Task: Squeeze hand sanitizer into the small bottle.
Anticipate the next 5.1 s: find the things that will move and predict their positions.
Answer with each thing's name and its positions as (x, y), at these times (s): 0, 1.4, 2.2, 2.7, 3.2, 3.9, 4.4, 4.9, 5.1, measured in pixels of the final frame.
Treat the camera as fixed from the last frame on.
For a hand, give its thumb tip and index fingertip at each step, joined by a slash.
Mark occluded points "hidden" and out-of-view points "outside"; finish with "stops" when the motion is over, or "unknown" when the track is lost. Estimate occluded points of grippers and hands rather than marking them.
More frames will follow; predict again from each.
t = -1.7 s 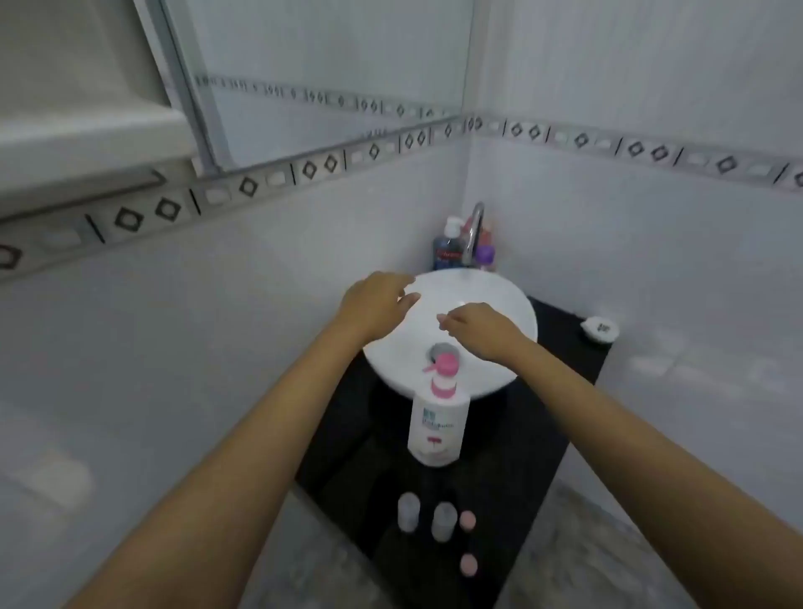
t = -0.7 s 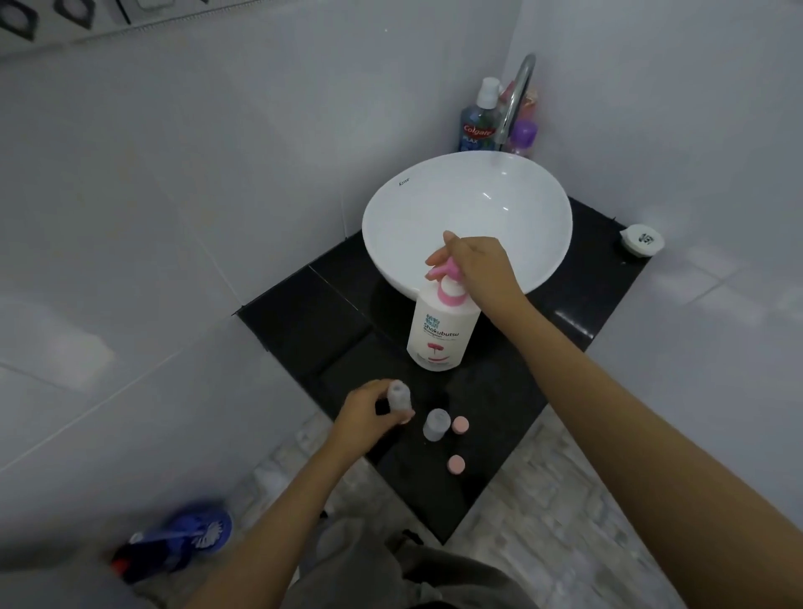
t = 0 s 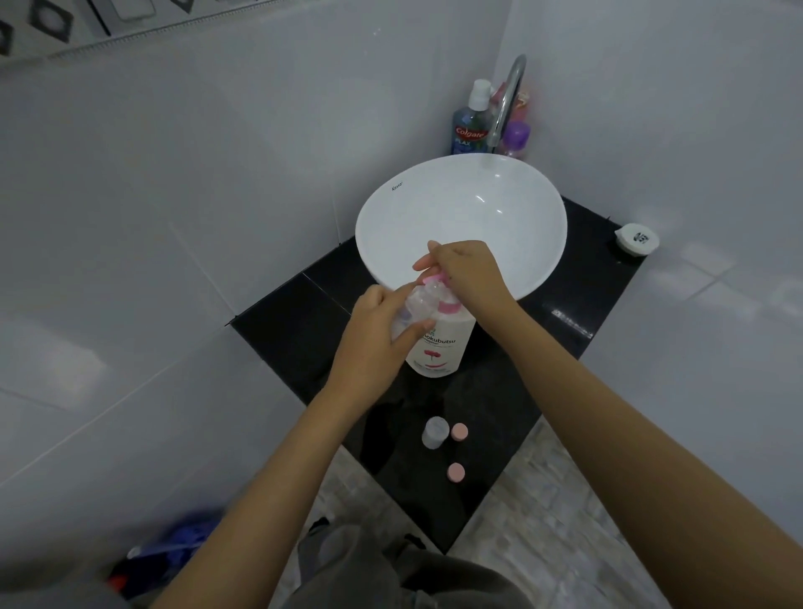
small translucent bottle: (414, 310) (393, 297) stops
left hand: (431, 314)/(418, 274) (415, 305)/(408, 271) (414, 305)/(408, 270) (414, 306)/(409, 274) (411, 308)/(405, 274) (413, 312)/(408, 279) (411, 310)/(408, 278) stops

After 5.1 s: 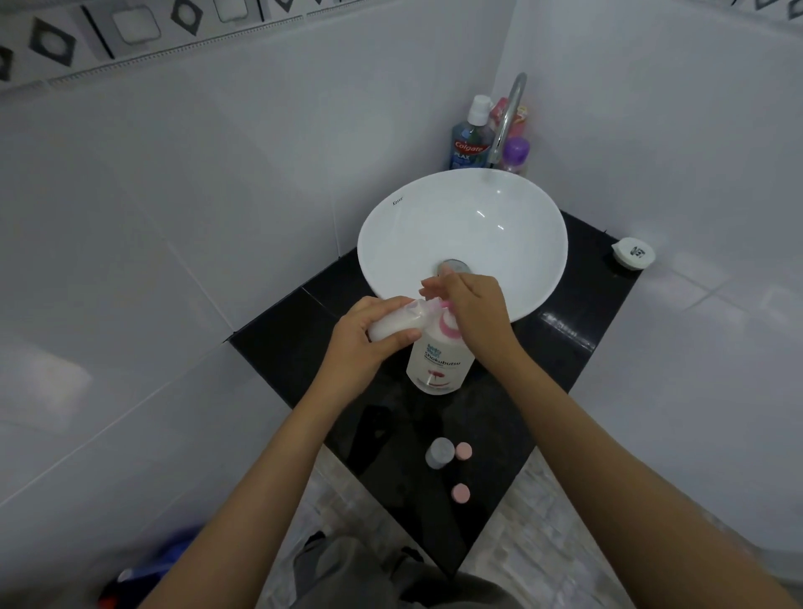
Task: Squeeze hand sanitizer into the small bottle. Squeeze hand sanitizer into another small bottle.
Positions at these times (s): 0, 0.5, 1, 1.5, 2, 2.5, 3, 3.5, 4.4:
small translucent bottle: (399, 320) (401, 321) (409, 330) (394, 411) (394, 439) stops
small translucent bottle: (439, 453) (439, 453) (439, 453) (439, 453) (439, 453) (441, 453) (439, 439) (400, 331) (405, 320)
left hand: (416, 330)/(413, 296) (423, 331)/(415, 301) (427, 336)/(414, 312) (408, 424)/(398, 398) (405, 456)/(396, 430) (450, 464)/(445, 415) (448, 449)/(439, 421) (419, 333)/(410, 308) (425, 326)/(423, 290)

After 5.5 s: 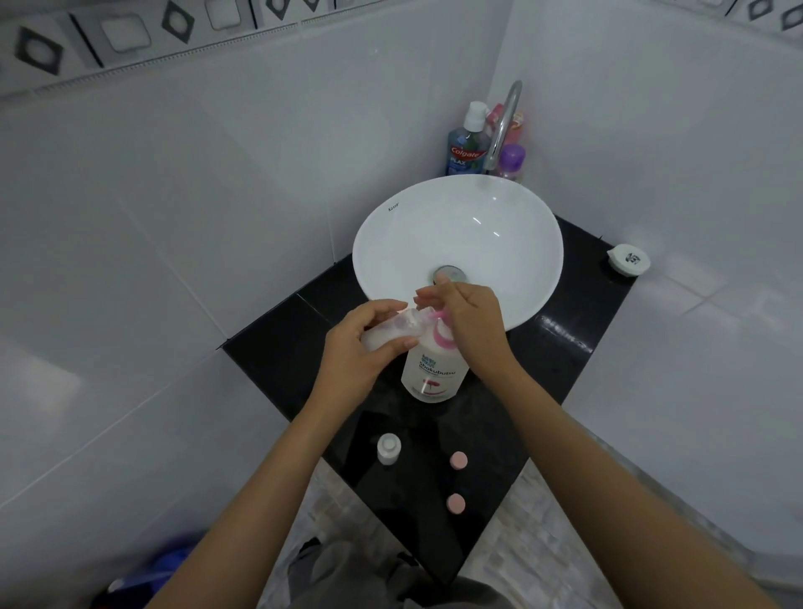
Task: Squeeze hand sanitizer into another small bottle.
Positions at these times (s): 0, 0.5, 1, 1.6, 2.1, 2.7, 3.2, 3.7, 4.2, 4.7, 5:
small translucent bottle: (394, 330) (393, 328) (393, 329) (393, 328) (394, 331) (393, 335) (398, 329) (395, 326) (393, 347) (401, 369) (406, 373)
left hand: (414, 338)/(407, 304) (415, 333)/(409, 304) (414, 336)/(408, 306) (415, 335)/(412, 306) (413, 337)/(409, 310) (412, 341)/(407, 314) (413, 335)/(409, 309) (406, 332)/(402, 305) (405, 353)/(403, 323) (416, 376)/(415, 345) (421, 381)/(419, 351)
right hand: (444, 274)/(420, 291) (446, 273)/(421, 297) (445, 274)/(419, 295) (445, 279)/(417, 295) (443, 285)/(416, 299) (440, 286)/(416, 301) (442, 271)/(426, 284) (459, 278)/(437, 294) (465, 279)/(439, 296) (480, 284)/(464, 317) (481, 289)/(468, 315)

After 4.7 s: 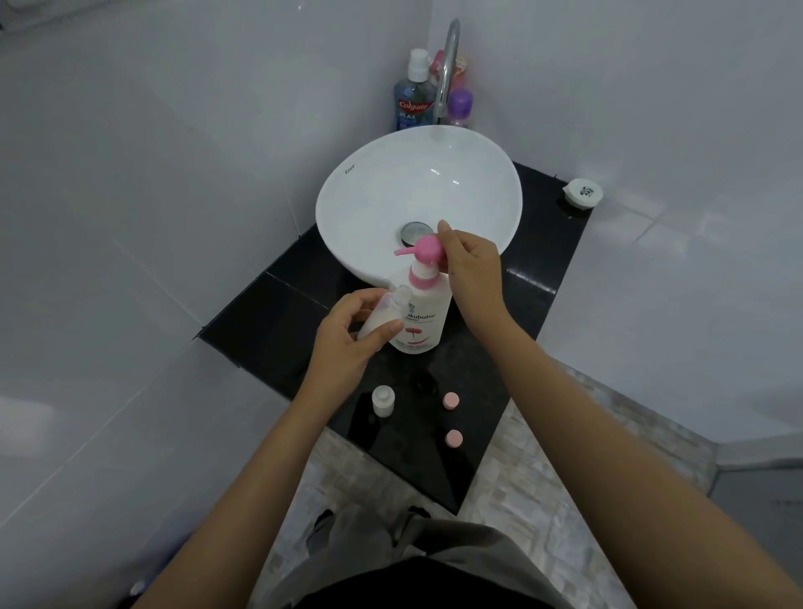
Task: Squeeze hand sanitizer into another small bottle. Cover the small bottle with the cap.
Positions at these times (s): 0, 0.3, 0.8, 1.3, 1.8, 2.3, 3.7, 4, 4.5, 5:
small translucent bottle: (383, 315) (389, 318) (396, 328) (397, 348) (391, 346) (397, 351) (409, 346) (412, 346) (411, 339) (406, 336)
small pink cap: (450, 401) (450, 401) (450, 401) (449, 398) (442, 343) (436, 340) (450, 339) (451, 340) (449, 335) (446, 332)
left hand: (398, 319)/(392, 290) (404, 322)/(397, 295) (410, 332)/(406, 305) (408, 355)/(406, 327) (403, 352)/(401, 328) (415, 354)/(416, 329) (429, 349)/(432, 324) (432, 348)/(434, 327) (432, 344)/(434, 322) (427, 341)/(430, 318)
right hand: (446, 222)/(436, 259) (447, 227)/(439, 257) (466, 249)/(448, 259) (436, 390)/(454, 390) (442, 347)/(439, 332) (436, 346)/(430, 323) (455, 326)/(451, 325) (454, 323)/(454, 339) (451, 320)/(452, 330) (448, 336)/(445, 326)

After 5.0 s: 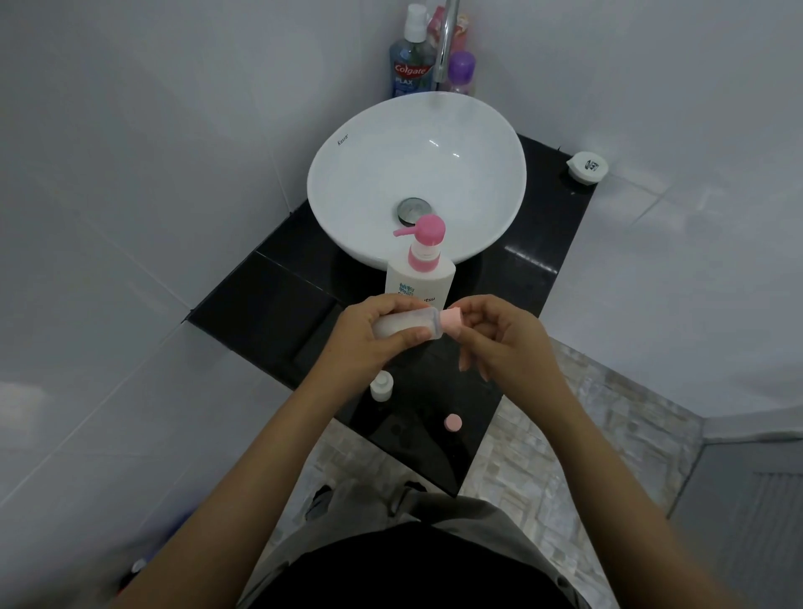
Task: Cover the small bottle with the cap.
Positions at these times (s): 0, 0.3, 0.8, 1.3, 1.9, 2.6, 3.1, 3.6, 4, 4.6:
small translucent bottle: (381, 387) (381, 387) (381, 387) (381, 387) (380, 384) (374, 369) (394, 349) (400, 353) stops
small translucent bottle: (408, 325) (411, 325) (417, 360) (415, 384) stops
small pink cap: (450, 320) (453, 316) (434, 348) (421, 375) stops
small pink cap: (453, 422) (453, 422) (453, 422) (453, 422) (453, 422) (457, 403) (439, 325) (446, 345) (452, 339) (448, 349)
left hand: (428, 328)/(432, 304) (430, 329)/(429, 304) (392, 353)/(393, 324) (377, 391)/(377, 358) (385, 396)/(389, 371) (380, 375)/(382, 346) (399, 347)/(403, 325) (413, 348)/(418, 334) (416, 346)/(417, 331) (415, 351)/(415, 339)
right hand: (451, 323)/(448, 312) (455, 315)/(449, 313) (429, 348)/(428, 335) (419, 377)/(413, 354) (450, 402)/(453, 374) (452, 397)/(455, 395) (441, 328)/(436, 301) (446, 326)/(445, 338) (449, 335)/(447, 330) (447, 327)/(447, 347)

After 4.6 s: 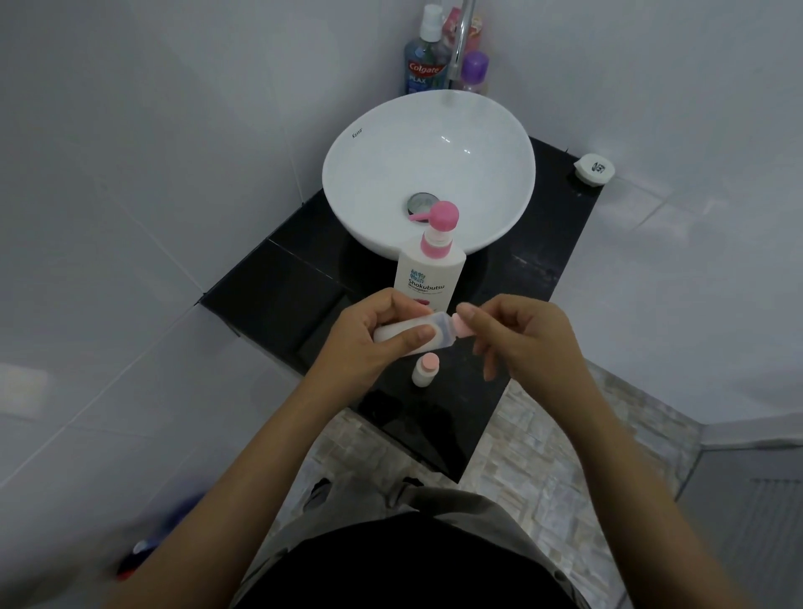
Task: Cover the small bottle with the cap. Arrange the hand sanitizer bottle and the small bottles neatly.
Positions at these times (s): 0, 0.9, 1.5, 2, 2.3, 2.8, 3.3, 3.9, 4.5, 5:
white pump bottle with pink pump: (429, 279) (429, 279) (429, 279) (429, 279) (429, 279) (429, 279) (429, 279) (429, 279) (427, 276) (353, 248)
small translucent bottle: (415, 334) (414, 336) (412, 332) (414, 336) (415, 337) (403, 348) (394, 362) stops
small pink cap: (462, 324) (462, 324) (458, 319) (456, 318) (455, 316) (414, 324) (395, 353) stops
left hand: (428, 329)/(428, 318) (427, 329)/(426, 318) (423, 323)/(424, 314) (429, 333)/(428, 320) (431, 339)/(425, 321) (417, 352)/(412, 323) (400, 374)/(399, 349) (376, 344)/(378, 309) (408, 294)/(405, 268) (342, 274)/(334, 254)
right hand: (461, 304)/(459, 325) (461, 317)/(457, 320) (460, 307)/(455, 311) (455, 313)/(448, 313) (453, 312)/(445, 310) (445, 327)/(445, 302) (467, 341)/(466, 326) (469, 319)/(477, 301) (441, 294)/(445, 274) (382, 265)/(381, 251)

